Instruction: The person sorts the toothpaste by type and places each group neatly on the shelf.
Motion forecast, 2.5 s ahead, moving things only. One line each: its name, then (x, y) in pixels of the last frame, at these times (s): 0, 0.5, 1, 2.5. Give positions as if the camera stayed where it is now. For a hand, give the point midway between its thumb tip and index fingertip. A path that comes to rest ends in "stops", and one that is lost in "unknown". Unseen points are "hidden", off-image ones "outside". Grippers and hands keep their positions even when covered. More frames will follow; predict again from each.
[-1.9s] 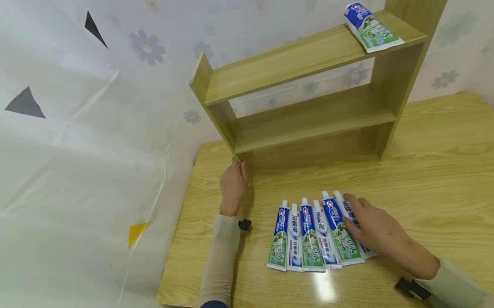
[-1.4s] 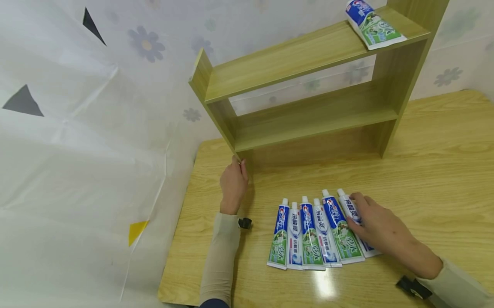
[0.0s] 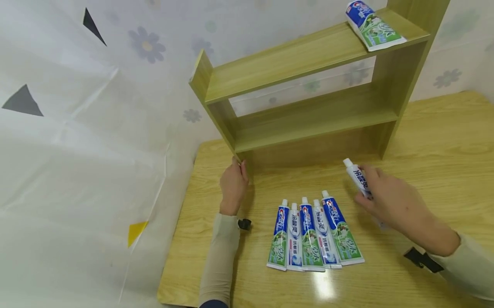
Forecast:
white toothpaste tube: (367, 193) (363, 143) (362, 125) (352, 103)
right hand: (360, 182) (361, 133) (360, 113) (355, 98)

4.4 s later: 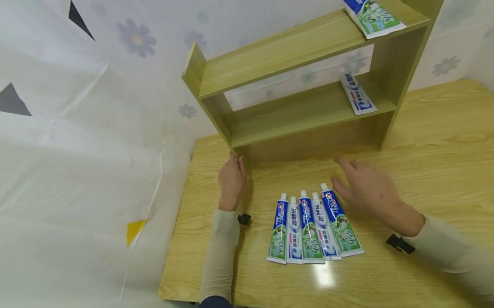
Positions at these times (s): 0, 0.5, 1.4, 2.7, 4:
blue and green toothpaste tube: (340, 222) (340, 222) (347, 221) (347, 215) (316, 125)
right hand: (337, 170) (328, 194) (328, 202) (328, 196) (304, 110)

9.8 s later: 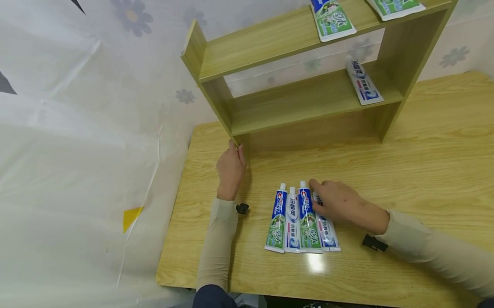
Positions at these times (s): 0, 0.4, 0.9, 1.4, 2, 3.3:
white toothpaste tube: (324, 219) (330, 218) (329, 214) (334, 182) (331, 115) (328, 88)
right hand: (312, 196) (310, 197) (311, 192) (317, 159) (320, 89) (323, 74)

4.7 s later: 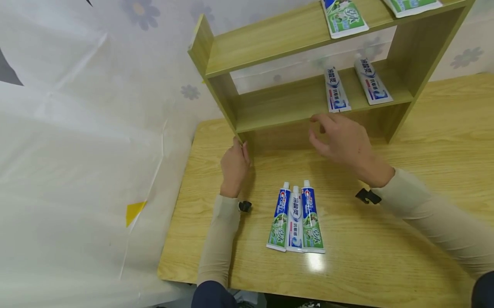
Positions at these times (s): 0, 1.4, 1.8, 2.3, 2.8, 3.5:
blue and green toothpaste tube: (310, 218) (313, 220) (316, 221) (319, 207) (318, 170) (305, 112)

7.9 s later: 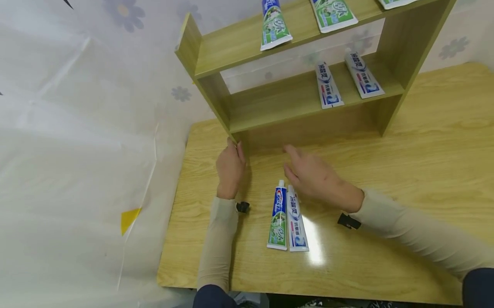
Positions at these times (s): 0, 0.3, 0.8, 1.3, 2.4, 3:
white toothpaste tube: (296, 219) (296, 219) (296, 219) (306, 220) (308, 213) (307, 172)

